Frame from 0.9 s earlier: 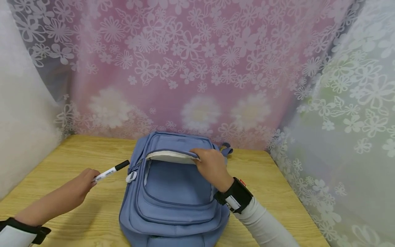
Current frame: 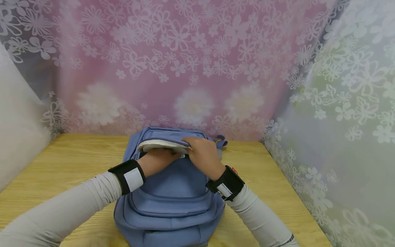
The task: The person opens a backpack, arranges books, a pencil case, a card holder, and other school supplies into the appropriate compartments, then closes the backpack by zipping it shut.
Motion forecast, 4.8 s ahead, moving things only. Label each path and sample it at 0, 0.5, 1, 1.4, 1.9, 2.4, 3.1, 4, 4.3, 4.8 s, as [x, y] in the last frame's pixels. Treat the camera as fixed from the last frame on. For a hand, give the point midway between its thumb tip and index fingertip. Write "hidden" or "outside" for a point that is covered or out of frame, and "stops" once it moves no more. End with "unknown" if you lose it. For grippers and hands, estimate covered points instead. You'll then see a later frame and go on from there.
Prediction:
right hand: [185, 144] [184, 148] [185, 155] [181, 179] [200, 167] [212, 161] [218, 178] [183, 208] [180, 206] [183, 203]

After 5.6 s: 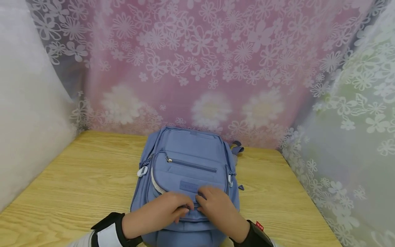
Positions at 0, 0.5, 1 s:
left hand: [194, 211] [164, 197] [144, 166]

